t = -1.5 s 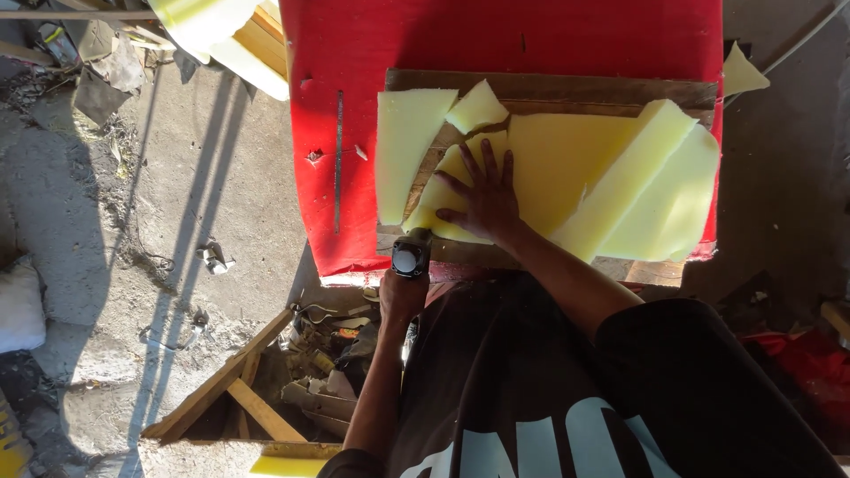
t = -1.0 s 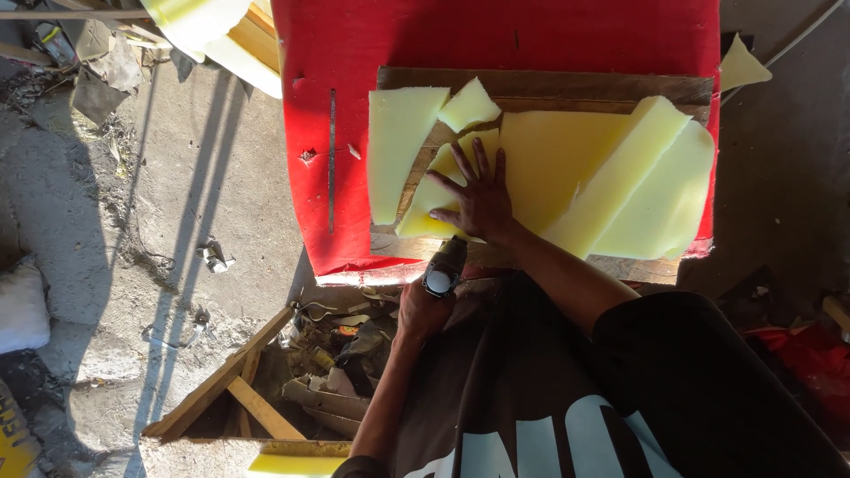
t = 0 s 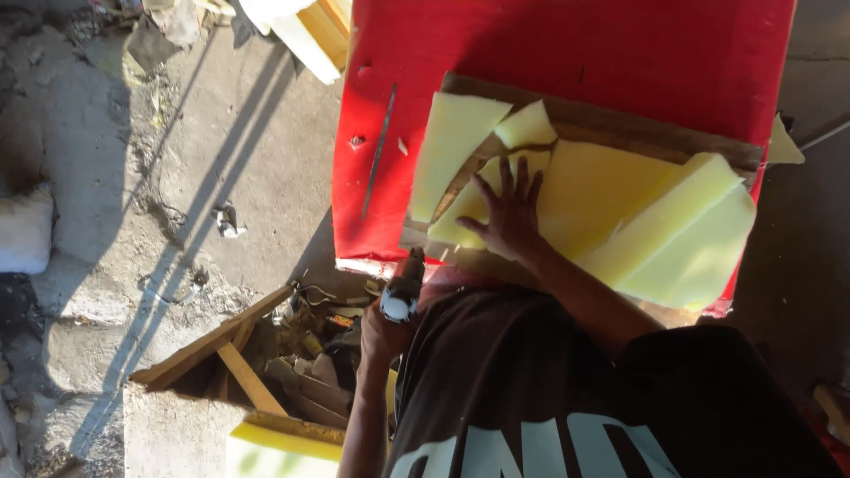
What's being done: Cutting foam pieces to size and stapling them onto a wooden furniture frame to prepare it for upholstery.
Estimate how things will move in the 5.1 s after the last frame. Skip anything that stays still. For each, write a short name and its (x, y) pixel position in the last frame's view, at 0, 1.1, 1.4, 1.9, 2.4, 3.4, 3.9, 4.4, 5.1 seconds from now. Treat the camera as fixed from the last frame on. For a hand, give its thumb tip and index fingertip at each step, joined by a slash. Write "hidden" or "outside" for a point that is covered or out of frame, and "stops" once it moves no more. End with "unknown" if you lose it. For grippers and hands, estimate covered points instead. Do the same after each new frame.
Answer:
black pneumatic staple gun: (402, 292) (420, 191) (394, 209) (396, 266) (400, 250) (392, 143) (429, 116) (447, 116) (468, 123)
small angular yellow foam scrap: (526, 126) (526, 126) (526, 126) (526, 126) (526, 126) (526, 126) (522, 114) (526, 60) (526, 60)
left hand: (414, 311)/(404, 311) (432, 218)/(408, 208) (399, 231)/(389, 229) (400, 283)/(388, 283) (408, 271)/(394, 272) (394, 167)/(390, 171) (428, 136)/(425, 137) (442, 128)/(440, 132) (463, 135)/(452, 144)
right hand: (459, 227)/(475, 184) (443, 216)/(446, 181) (431, 218)/(449, 179) (429, 216)/(450, 180) (424, 215)/(450, 181) (454, 163)/(478, 123) (481, 151)/(486, 122) (483, 153)/(481, 131) (482, 155)/(512, 118)

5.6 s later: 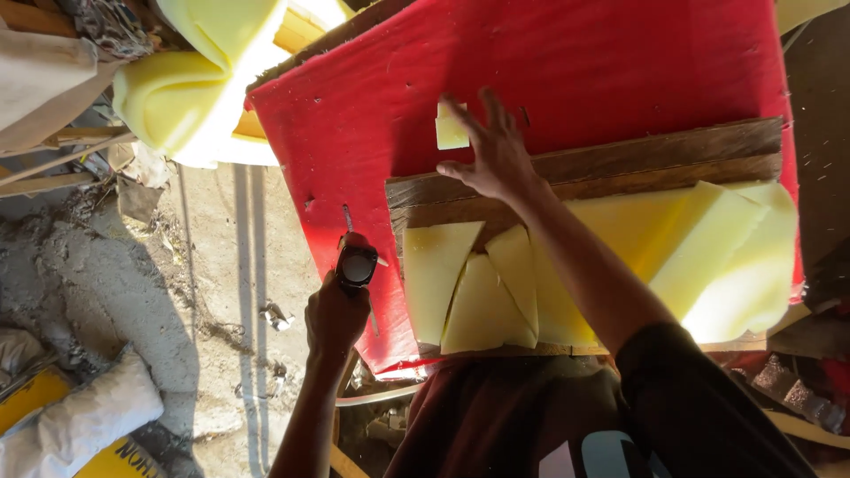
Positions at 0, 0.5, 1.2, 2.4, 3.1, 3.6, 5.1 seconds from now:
black pneumatic staple gun: (355, 264) (352, 321) (370, 298) (376, 269) (515, 222) (502, 222) (383, 346)
small angular yellow foam scrap: (452, 126) (504, 190) (519, 200) (501, 227) (537, 222) (536, 221) (498, 224)
left hand: (353, 295)/(348, 289) (366, 329)/(361, 324) (386, 307)/(376, 303) (398, 281)/(391, 281) (491, 244)/(489, 253) (480, 238)/(478, 247) (393, 351)/(391, 355)
right hand: (439, 167)/(449, 100) (515, 227)/(502, 209) (506, 208)/(538, 187) (502, 231)/(516, 221) (515, 239)/(528, 242) (518, 239)/(532, 239) (497, 229)/(502, 206)

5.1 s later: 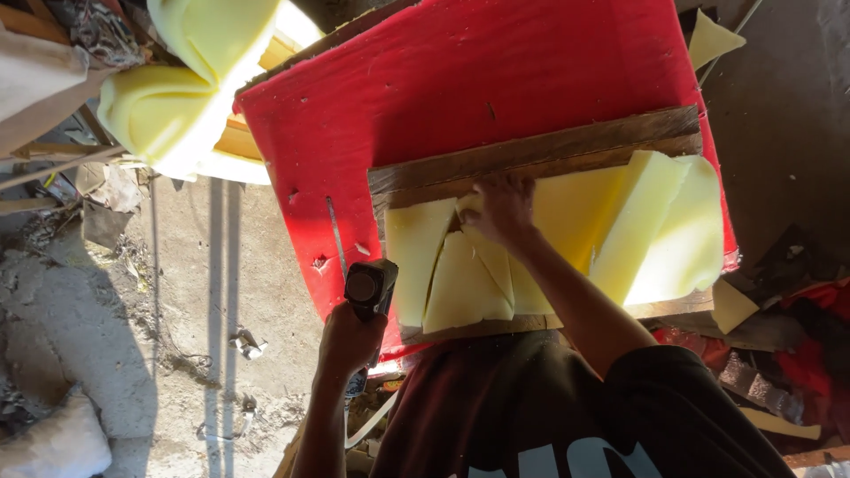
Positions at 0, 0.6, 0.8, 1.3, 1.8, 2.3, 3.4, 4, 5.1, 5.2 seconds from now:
black pneumatic staple gun: (368, 292) (342, 285) stops
small angular yellow foam scrap: (470, 206) (480, 190) stops
long yellow foam strip: (635, 226) (635, 226) (635, 226) (635, 226) (635, 226) (635, 226) (635, 226) (627, 220) (590, 330) (602, 343)
small yellow foam cube: hidden outside outside outside outside outside (446, 190) hidden (447, 198) (447, 198)
left hand: (376, 319)/(374, 326) (355, 307)/(325, 286) (361, 294)/(328, 280) unknown
right hand: (470, 211)/(474, 190) (441, 230)/(466, 195) (433, 244)/(466, 206) (564, 403)/(552, 389) outside outside (598, 293)/(652, 260) (575, 280)/(639, 247) (620, 398)/(630, 325) (633, 409)/(627, 335)

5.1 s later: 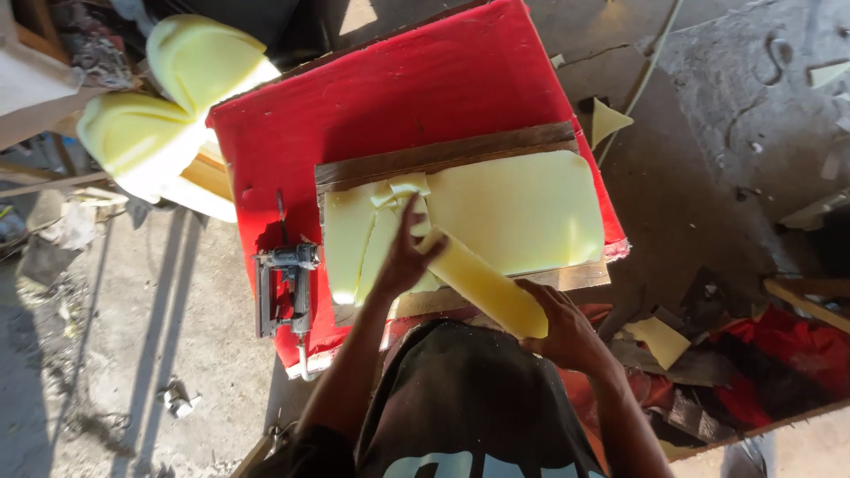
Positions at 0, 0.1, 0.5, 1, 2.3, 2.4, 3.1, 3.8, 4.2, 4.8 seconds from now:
black pneumatic staple gun: (284, 284) (284, 284) (284, 284) (284, 284) (275, 280) (269, 277) (300, 326) (266, 313) (305, 265) (305, 265)
long yellow foam strip: (486, 284) (497, 296) (561, 357) (537, 374) (403, 381) (389, 379) (369, 397) (432, 382) (502, 377) (519, 342)
left hand: (451, 244)/(418, 199) (472, 268)/(453, 228) (517, 327)/(515, 308) (462, 300)/(469, 296) (299, 303)/(274, 272) (281, 310)/(258, 282) (280, 352)/(287, 348) (271, 339)/(267, 339) (382, 307)/(360, 268) (510, 290)/(505, 290)
right hand: (517, 349)/(519, 280) (526, 354)/(517, 288) (517, 342)/(514, 326) (518, 326)/(530, 345) (367, 337)/(385, 317) (345, 341)/(361, 323) (328, 346)/(340, 332) (414, 376)/(441, 347) (491, 386)/(507, 344) (509, 319)/(518, 311)

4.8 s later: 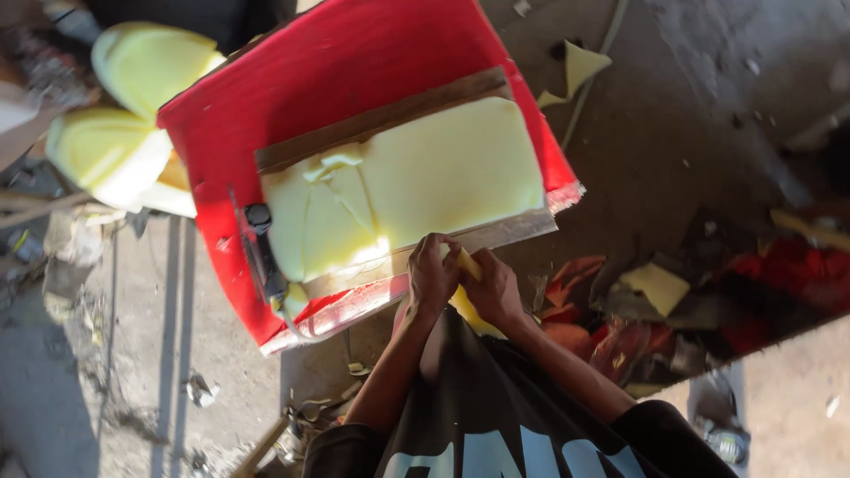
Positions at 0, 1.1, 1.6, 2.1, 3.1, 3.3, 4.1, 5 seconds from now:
black pneumatic staple gun: (263, 248) (263, 248) (261, 232) (244, 277) (541, 233) (529, 222) (460, 151) (460, 151)
long yellow foam strip: (471, 295) (427, 256) (549, 279) (589, 263) (634, 232) (666, 230) (630, 113) (547, 99)
left hand: (455, 244)/(450, 245) (332, 198)/(344, 190) (276, 250)/(253, 240) (268, 278)/(265, 295) (547, 250)/(536, 254) (539, 239)/(527, 252) (625, 103)/(604, 94) (519, 95)/(509, 103)
right hand: (457, 273)/(468, 264) (427, 257)/(417, 213) (545, 258)/(554, 248) (573, 243)/(566, 237) (605, 226)/(603, 209) (652, 232)/(657, 199) (647, 132)/(614, 123) (568, 91)/(559, 95)

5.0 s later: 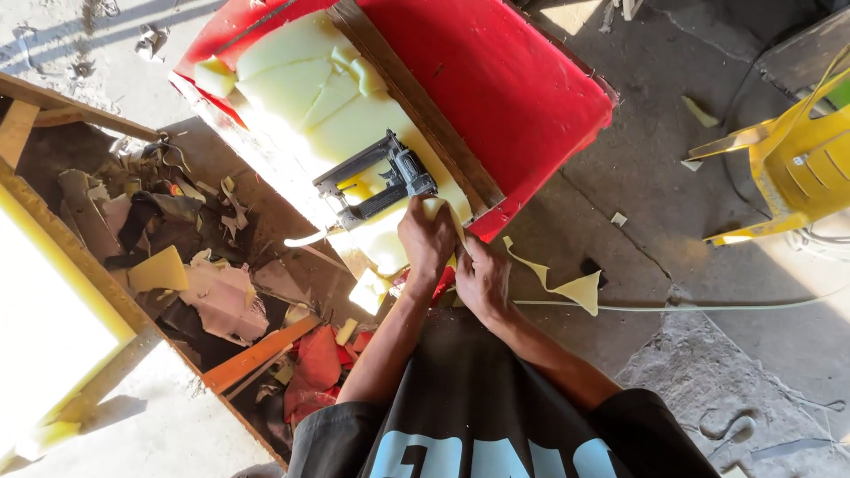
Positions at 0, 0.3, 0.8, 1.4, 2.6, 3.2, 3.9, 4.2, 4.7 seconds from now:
black pneumatic staple gun: (376, 182) (376, 182) (376, 182) (385, 179) (522, 171) (503, 195) (578, 241) (604, 208) (616, 58)
long yellow foam strip: (452, 232) (415, 258) (536, 207) (561, 177) (529, 204) (567, 199) (629, 237) (670, 191) (777, 16)
torn yellow foam chunk: hidden hidden (509, 190) (530, 157) (500, 192) stops
left hand: (445, 206)/(437, 200) (350, 152)/(337, 154) (496, 177)/(485, 181) (401, 227)/(373, 191) (536, 206)/(521, 211) (517, 227)/(508, 229) (596, 255)/(569, 254) (613, 229)/(573, 222) (706, 14)/outside
right hand: (466, 249)/(458, 242) (441, 260)/(441, 249) (526, 195)/(527, 199) (552, 152)/(543, 161) (508, 193)/(534, 192) (547, 193)/(541, 198) (622, 236)/(601, 217) (667, 184)/(670, 170) (788, 7)/outside

